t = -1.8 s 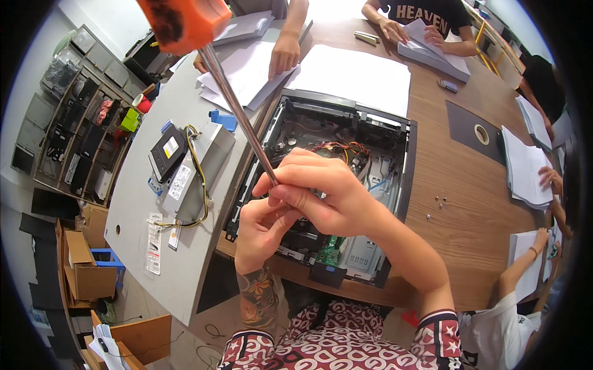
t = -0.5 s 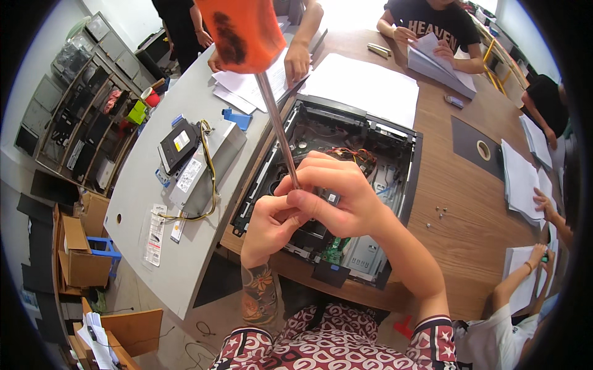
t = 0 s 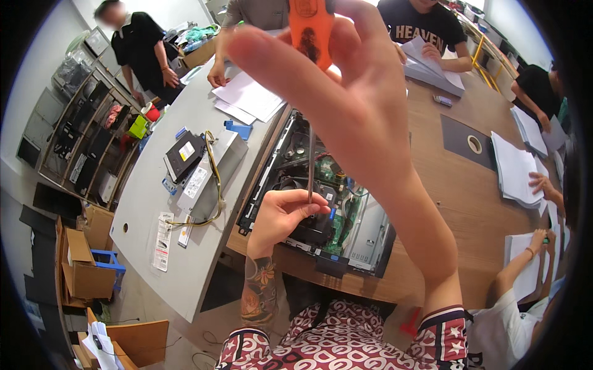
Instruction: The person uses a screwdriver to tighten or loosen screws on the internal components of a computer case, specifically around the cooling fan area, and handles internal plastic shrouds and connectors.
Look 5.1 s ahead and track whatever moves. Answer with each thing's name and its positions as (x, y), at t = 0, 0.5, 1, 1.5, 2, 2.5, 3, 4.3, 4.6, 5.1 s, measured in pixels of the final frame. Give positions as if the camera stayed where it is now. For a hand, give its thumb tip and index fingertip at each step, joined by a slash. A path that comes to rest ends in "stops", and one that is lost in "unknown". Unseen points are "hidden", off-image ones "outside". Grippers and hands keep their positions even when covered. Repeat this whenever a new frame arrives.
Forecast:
long screwdriver with orange and black handle: (312, 57) (198, 126) (171, 117) (203, 110) (221, 92) (236, 60) (274, 53) (317, 58) (311, 58) (318, 61)
left hand: (318, 209)/(324, 204) (304, 213)/(306, 203) (291, 204)/(274, 179) (294, 206)/(288, 191) (298, 214)/(302, 205) (308, 201)/(304, 196) (325, 171)/(322, 162) (320, 165)/(328, 159) (326, 166)/(328, 159) outside
right hand: (245, 63)/(286, 13) (184, 143)/(216, 99) (259, 194)/(267, 173) (278, 184)/(278, 185) (277, 179)/(273, 168) (279, 155)/(264, 141) (301, 121)/(287, 118) (304, 126)/(308, 115) (309, 121)/(311, 120) (313, 119)/(320, 125)

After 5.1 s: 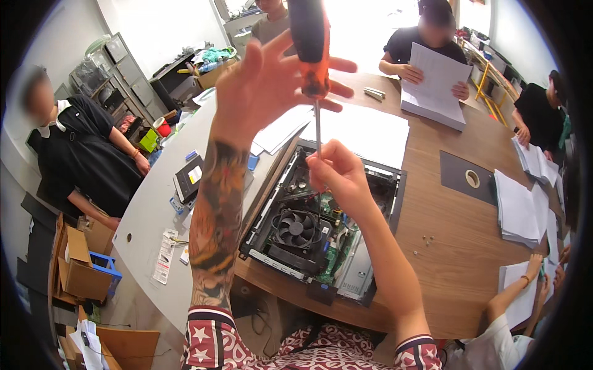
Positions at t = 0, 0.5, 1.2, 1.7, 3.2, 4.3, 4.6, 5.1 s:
long screwdriver with orange and black handle: (317, 107) (301, 110) (306, 105) (302, 101) (295, 101) (288, 97) (298, 97) (302, 96)
left hand: (235, 42)/(321, 40) (291, 10)/(324, 14) (287, 11)/(294, 5) (284, 118)/(300, 96) (309, 159)/(320, 146) (311, 163)/(311, 142) (308, 152)/(318, 147) (316, 158)/(324, 145)
right hand: (309, 161)/(315, 167) (304, 162)/(294, 174) (307, 160)/(292, 171) (308, 160)/(296, 158) (306, 178)/(298, 175) (302, 184)/(301, 173) (303, 182)/(302, 175) (305, 181)/(306, 177)

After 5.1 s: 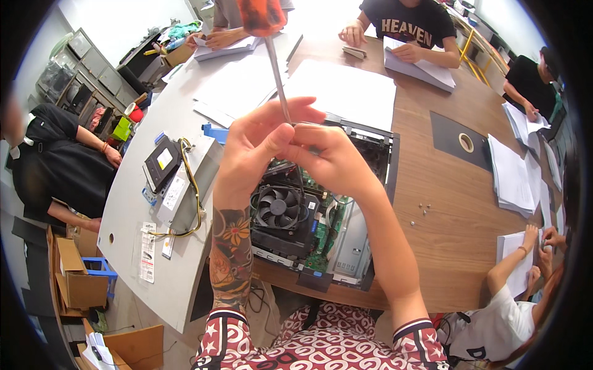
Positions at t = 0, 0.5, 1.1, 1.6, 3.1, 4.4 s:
long screwdriver with orange and black handle: (271, 49) (279, 49) (283, 64) (258, 94) (256, 56) (250, 62)
left hand: (294, 124)/(303, 107) (301, 130)/(300, 118) (298, 139)/(298, 119) (275, 142)/(297, 144) (281, 129)/(295, 113) (287, 148)/(284, 127)
right hand: (283, 153)/(284, 147) (283, 160)/(281, 150) (282, 168)/(283, 157) (283, 173)/(277, 171) (281, 160)/(280, 153) (281, 165)/(275, 155)

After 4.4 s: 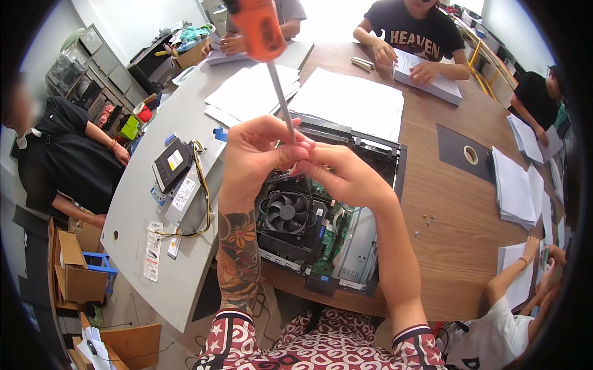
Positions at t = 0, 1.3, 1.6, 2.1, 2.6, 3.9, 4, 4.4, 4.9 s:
long screwdriver with orange and black handle: (273, 72) (293, 16) (296, 12) (270, 20) (245, 33) (402, 38) (417, 43) (398, 33) (370, 34)
left hand: (305, 155)/(302, 135) (308, 206)/(307, 195) (306, 204)/(301, 194) (309, 201)/(307, 188) (305, 202)/(306, 193) (317, 203)/(314, 190) (314, 204)/(310, 196) (311, 202)/(313, 190) (293, 187)/(301, 176)
right hand: (298, 171)/(291, 162) (326, 118)/(314, 121) (326, 117)/(314, 119) (319, 122)/(309, 126) (314, 127)/(303, 129) (349, 118)/(330, 136) (354, 119)/(335, 136) (344, 114)/(325, 134) (327, 122)/(313, 149)

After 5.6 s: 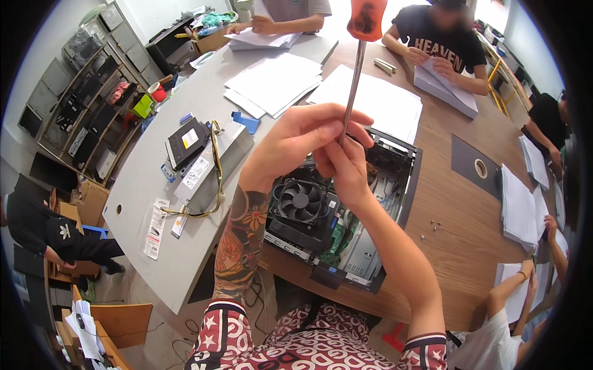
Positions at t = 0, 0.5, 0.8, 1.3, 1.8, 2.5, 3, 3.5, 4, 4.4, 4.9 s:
long screwdriver with orange and black handle: (360, 52) (359, 54) (360, 61) (338, 45) (314, 48) (292, 48) (295, 51) (296, 61) (301, 67) (325, 54) (347, 12)
left hand: (343, 126)/(366, 119) (348, 137)/(345, 122) (339, 132)/(352, 126) (334, 122)/(350, 116) (332, 128)/(337, 123) (339, 138)/(339, 129) (338, 147)/(333, 128) (334, 150)/(329, 134) (331, 145)/(325, 136) (326, 130)/(339, 123) (325, 118)/(329, 100)
right hand: (329, 136)/(314, 147) (320, 149)/(318, 129) (324, 148)/(332, 143) (328, 142)/(324, 141) (317, 154)/(319, 140) (318, 160)/(320, 151) (318, 156)/(319, 148) (318, 160)/(316, 148) (319, 162)/(321, 141) (323, 155)/(323, 141) (324, 131)/(312, 126)

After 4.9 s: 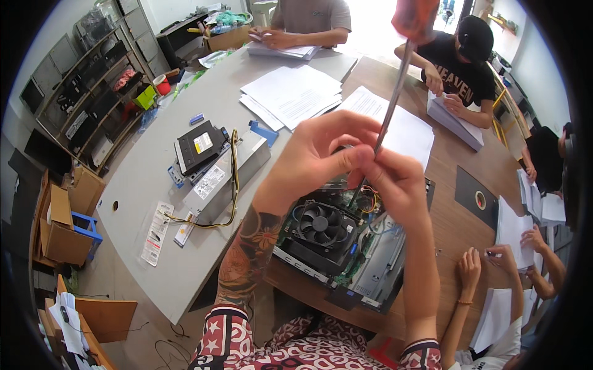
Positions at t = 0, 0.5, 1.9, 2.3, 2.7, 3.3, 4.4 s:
long screwdriver with orange and black handle: (408, 53) (325, 75) (326, 74) (324, 85) (319, 90) (313, 83) (266, 89)
left hand: (375, 156)/(376, 137) (325, 149)/(331, 152) outside/(360, 7) (369, 16)/outside (342, 28)/(336, 3) (351, 51)/(328, 8) (306, 145)/(315, 130)
right hand: (363, 164)/(351, 157) (317, 167)/(309, 163) (311, 159)/(298, 162) (312, 165)/(301, 165) (309, 170)/(302, 167) (306, 170)/(300, 163) (304, 177)/(305, 170)

